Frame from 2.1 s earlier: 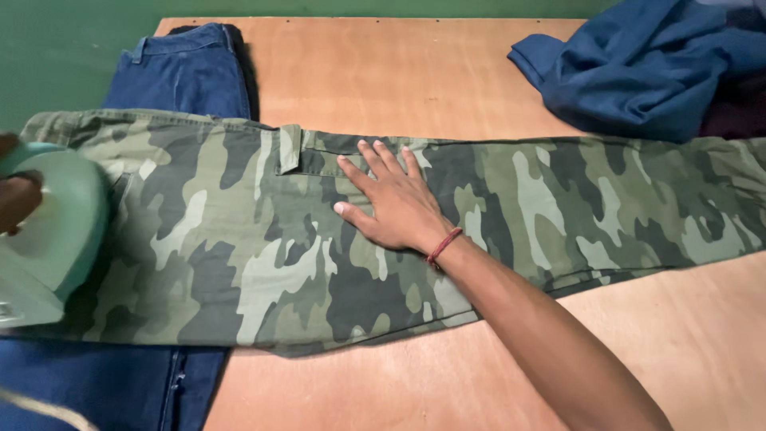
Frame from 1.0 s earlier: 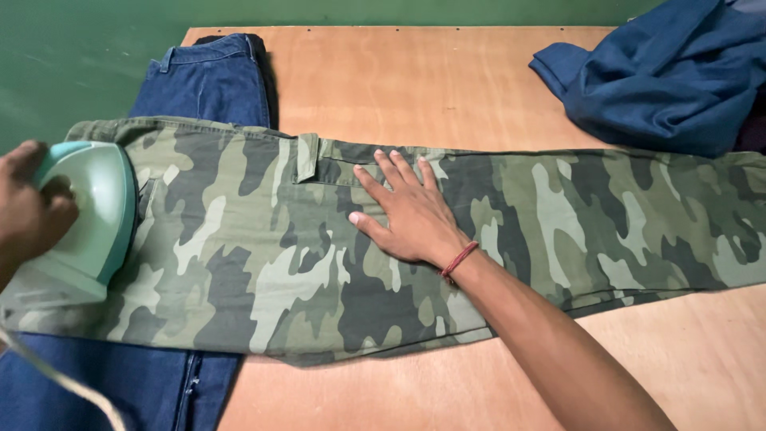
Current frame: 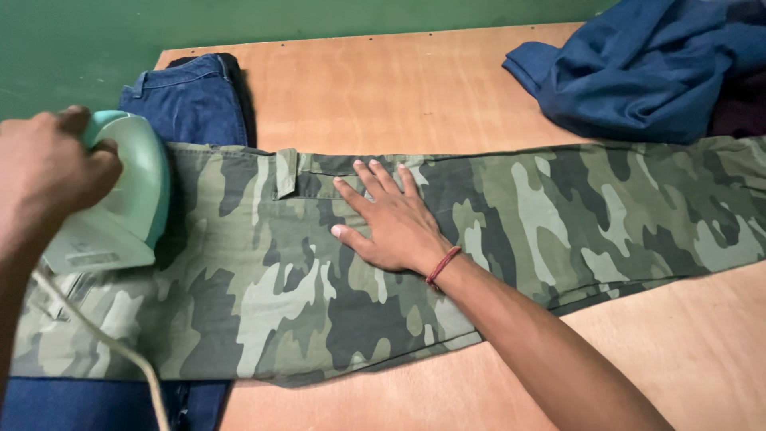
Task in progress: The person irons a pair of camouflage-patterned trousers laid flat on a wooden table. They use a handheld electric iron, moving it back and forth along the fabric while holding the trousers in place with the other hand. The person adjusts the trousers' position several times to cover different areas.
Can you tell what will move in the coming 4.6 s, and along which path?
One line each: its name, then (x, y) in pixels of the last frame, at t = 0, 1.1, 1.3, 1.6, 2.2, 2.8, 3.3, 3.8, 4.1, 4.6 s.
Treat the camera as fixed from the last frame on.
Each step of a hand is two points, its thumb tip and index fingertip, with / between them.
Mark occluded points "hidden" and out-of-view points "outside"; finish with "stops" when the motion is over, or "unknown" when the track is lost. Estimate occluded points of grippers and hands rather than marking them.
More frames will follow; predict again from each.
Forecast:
white and teal electric iron: (105, 192) (47, 332) (57, 326) (25, 320) (196, 306) (234, 315) (182, 309) (358, 311) (486, 278) (339, 270)
left hand: (108, 149)/(87, 118) (39, 297)/(24, 244) (37, 291)/(25, 245) (58, 294)/(38, 255) (168, 278)/(133, 225) (150, 249)/(91, 214) (143, 264)/(132, 214) (140, 261)/(134, 215) (148, 255)/(137, 214) (271, 389)/(289, 362)
right hand: (339, 231)/(339, 179) (340, 235)/(340, 181) (340, 234)/(339, 180) (343, 231)/(344, 178) (343, 231)/(344, 180) (288, 237)/(313, 210) (109, 279)/(116, 211) (334, 282)/(304, 228) (474, 247)/(456, 196) (299, 257)/(264, 210)

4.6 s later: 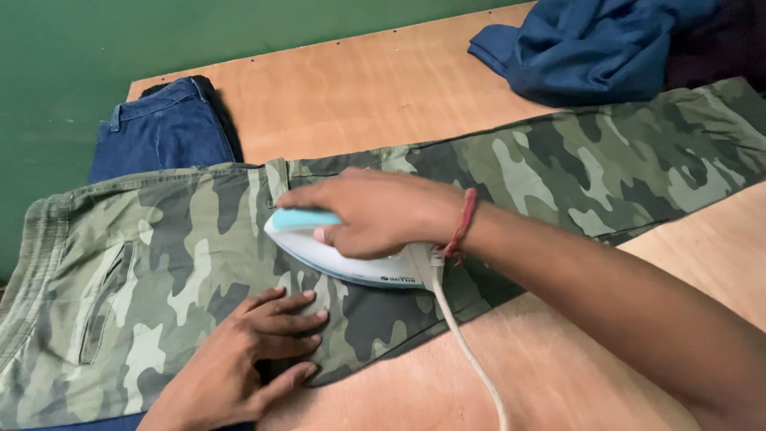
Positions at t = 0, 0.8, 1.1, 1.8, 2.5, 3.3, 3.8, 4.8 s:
white and teal electric iron: (357, 249) (528, 215) (453, 229) (476, 243) (620, 160) (667, 147) (707, 152) (737, 154)
left hand: (307, 370)/(319, 343) (327, 262)/(309, 273) (376, 250)/(346, 189) (409, 296)/(377, 216) (413, 312)/(390, 225) (364, 251)/(328, 188) stops
right hand: (322, 238)/(281, 200) (502, 182)/(490, 136) (423, 185)/(417, 145) (446, 200)/(436, 157) (590, 118)/(577, 90) (665, 115)/(648, 77) (704, 116)/(692, 81) (730, 116)/(726, 77)

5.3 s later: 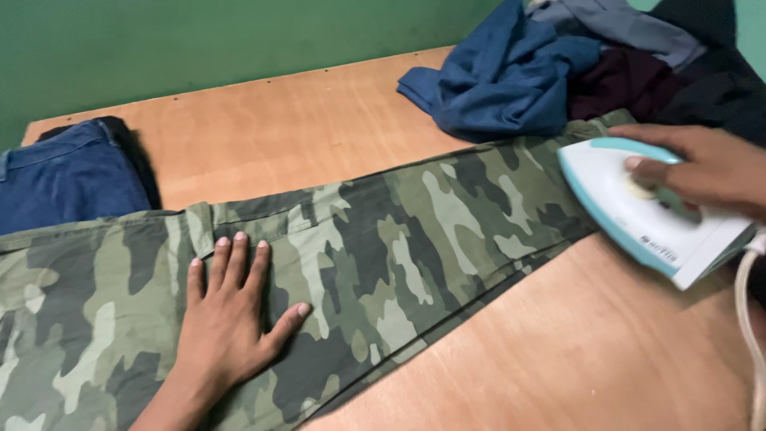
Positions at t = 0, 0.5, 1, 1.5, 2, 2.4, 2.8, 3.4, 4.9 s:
white and teal electric iron: (652, 206) (503, 187) (514, 191) (530, 211) (534, 215) (616, 181) (648, 212) (672, 270) (656, 275)
left hand: (301, 305)/(256, 242) (305, 303)/(258, 239) (307, 308)/(257, 242) (310, 305)/(257, 243) (301, 305)/(256, 241) (299, 306)/(258, 241) (303, 307)/(258, 242) (373, 409)/(367, 341) (37, 282)/(12, 271)
right hand: (627, 169)/(614, 136) (482, 149)/(473, 117) (486, 158)/(477, 126) (503, 185)/(488, 150) (514, 183)/(497, 144) (607, 148)/(602, 115) (631, 180)/(626, 144) (628, 267)/(617, 243) (605, 148)/(599, 137)

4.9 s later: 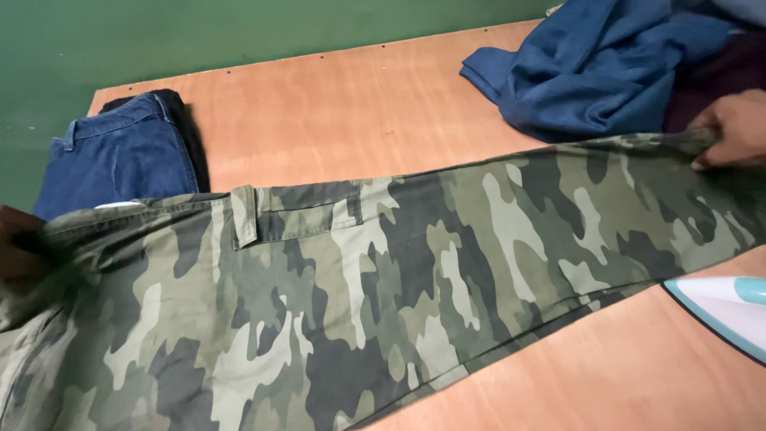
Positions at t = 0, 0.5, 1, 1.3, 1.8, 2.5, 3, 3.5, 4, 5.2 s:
white and teal electric iron: (730, 311) (730, 311) (730, 311) (730, 311) (762, 319) outside (597, 255) (632, 256) (671, 234) (734, 233)
camouflage trousers: (365, 287) (350, 170) (365, 295) (354, 302) (366, 301) (385, 292) (395, 289) stops
right hand: (703, 167)/(695, 152) (757, 160)/(761, 135) (755, 270)/(764, 227) outside/(758, 249) outside outside (621, 240)/(603, 189) (658, 235)/(643, 178) (703, 211)/(690, 158) outside/(751, 163)

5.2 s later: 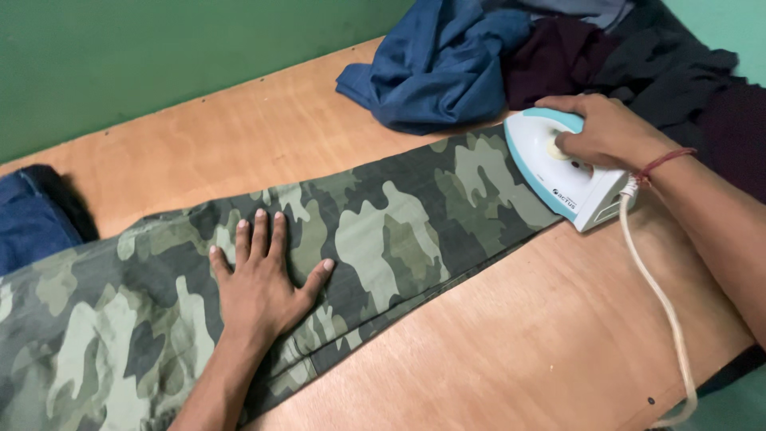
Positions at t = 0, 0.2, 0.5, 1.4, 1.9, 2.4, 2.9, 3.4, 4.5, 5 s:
white and teal electric iron: (565, 165) (558, 157) (550, 169) (516, 178) (559, 153) (450, 208) (457, 225) (465, 215) (363, 219) (316, 231)
left hand: (328, 266)/(272, 217) (327, 265)/(272, 216) (330, 265)/(274, 218) (327, 267)/(272, 219) (327, 266)/(271, 218) (329, 269)/(273, 221) (341, 228)/(292, 221) (495, 169)/(466, 149) (371, 181)/(357, 142) (327, 200)/(308, 164)
right hand: (563, 142)/(542, 106) (560, 132)/(541, 97) (533, 148)/(513, 111) (508, 154)/(485, 116) (549, 132)/(534, 94) (417, 187)/(407, 151) (482, 143)/(484, 135) (491, 186)/(481, 145) (469, 195)/(476, 144) (468, 194)/(475, 143)

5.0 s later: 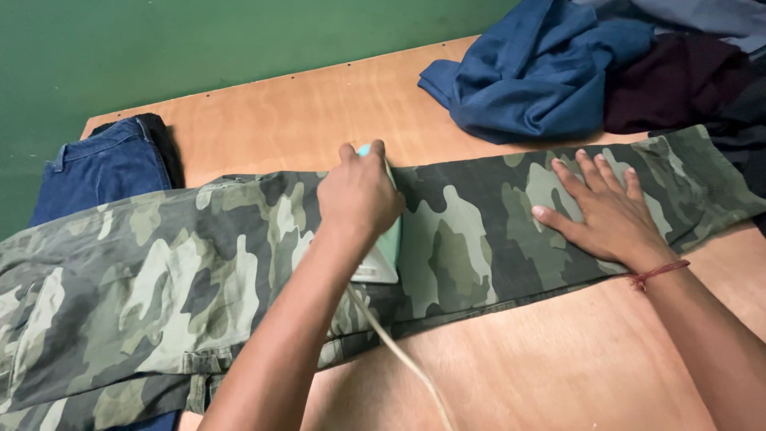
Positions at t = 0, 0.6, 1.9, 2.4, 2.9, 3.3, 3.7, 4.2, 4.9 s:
white and teal electric iron: (371, 221) (334, 224) (223, 241) (219, 251) (172, 236) (148, 288) (116, 276) (86, 278) (55, 289)
left hand: (389, 194)/(377, 155) (343, 188)/(347, 142) (224, 201)/(232, 164) (218, 211)/(227, 171) (159, 184)/(162, 133) (136, 253)/(142, 205) (97, 227)/(104, 190) (63, 239)/(67, 198) (32, 246)/(40, 210)

